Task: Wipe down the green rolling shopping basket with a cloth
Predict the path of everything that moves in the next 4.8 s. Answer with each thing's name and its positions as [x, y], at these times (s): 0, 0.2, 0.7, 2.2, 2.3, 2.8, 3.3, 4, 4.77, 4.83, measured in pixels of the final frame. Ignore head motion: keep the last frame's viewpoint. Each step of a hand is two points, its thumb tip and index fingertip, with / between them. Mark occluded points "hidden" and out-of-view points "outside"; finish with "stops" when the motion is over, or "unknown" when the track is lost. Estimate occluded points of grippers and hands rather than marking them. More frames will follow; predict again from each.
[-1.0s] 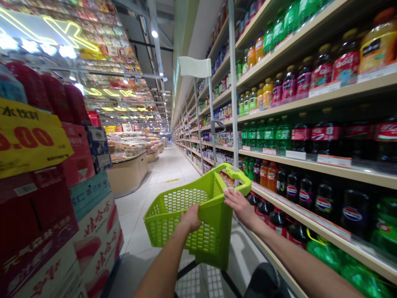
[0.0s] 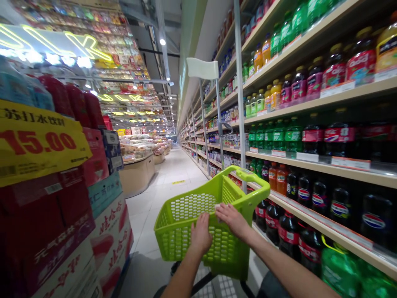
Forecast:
small white cloth: [219, 209] [236, 201] hidden [183, 226] [166, 229] [167, 227] [189, 222] [200, 218] [216, 214] [217, 212]
left hand: [208, 235]/[208, 212] [207, 235]/[206, 213] [225, 221]/[220, 201] [174, 238]/[183, 224] [162, 242]/[172, 224] [169, 242]/[177, 222] [186, 237]/[193, 219] [201, 228]/[206, 215] [210, 225]/[216, 214] [215, 222]/[221, 213]
right hand: [224, 214]/[214, 210] [237, 202]/[230, 194] [224, 211]/[219, 204] [229, 219]/[224, 210] [228, 219]/[224, 211] [238, 208]/[235, 202] [236, 207]/[232, 201] [242, 208]/[237, 197] stops

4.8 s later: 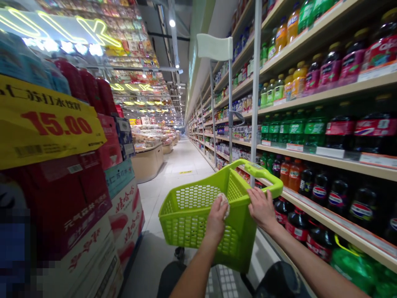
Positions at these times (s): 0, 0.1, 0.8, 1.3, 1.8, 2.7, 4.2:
small white cloth: [224, 204] [226, 202] [193, 209] [198, 212] [195, 212] [194, 211] [165, 212]
left hand: [218, 214]/[224, 203] [223, 212]/[229, 203] [191, 217]/[196, 206] [191, 219]/[198, 212] [191, 218]/[197, 211] [192, 216]/[198, 209] [161, 249]/[154, 232]
right hand: [251, 201]/[246, 190] [252, 201]/[246, 190] [251, 200]/[246, 189] [251, 200]/[247, 190] [251, 199]/[246, 190] [253, 203]/[246, 189] [172, 222]/[162, 214]

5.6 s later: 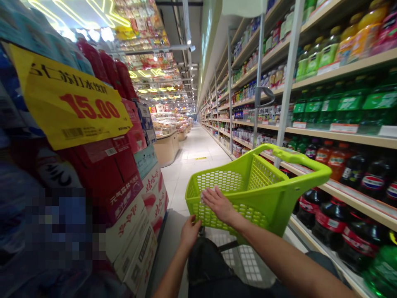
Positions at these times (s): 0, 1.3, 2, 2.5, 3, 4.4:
small white cloth: [205, 197] [254, 191] [275, 201] [292, 190] [306, 169] [236, 189]
left hand: [201, 218]/[199, 215] [239, 216]/[238, 195] [253, 214]/[250, 193] [253, 214]/[250, 193] [253, 214]/[250, 193] [223, 219]/[221, 198]
right hand: [209, 209]/[202, 204] [265, 207]/[254, 199] [292, 211]/[278, 201] [311, 205]/[296, 191] [320, 188]/[308, 174] [250, 205]/[238, 197]

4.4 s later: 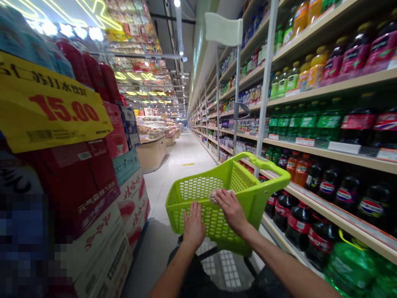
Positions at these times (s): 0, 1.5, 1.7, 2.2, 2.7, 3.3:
small white cloth: [215, 197] [216, 196] [211, 200] [228, 194] [263, 174] [236, 192]
left hand: [201, 227]/[201, 206] [188, 223]/[187, 203] [204, 221]/[202, 201] [217, 219]/[215, 199] [220, 223]/[217, 200] [224, 224]/[221, 201]
right hand: [227, 213]/[215, 205] [219, 203]/[211, 197] [220, 205]/[212, 201] [234, 198]/[227, 193] [263, 184]/[255, 179] [245, 194]/[236, 191]

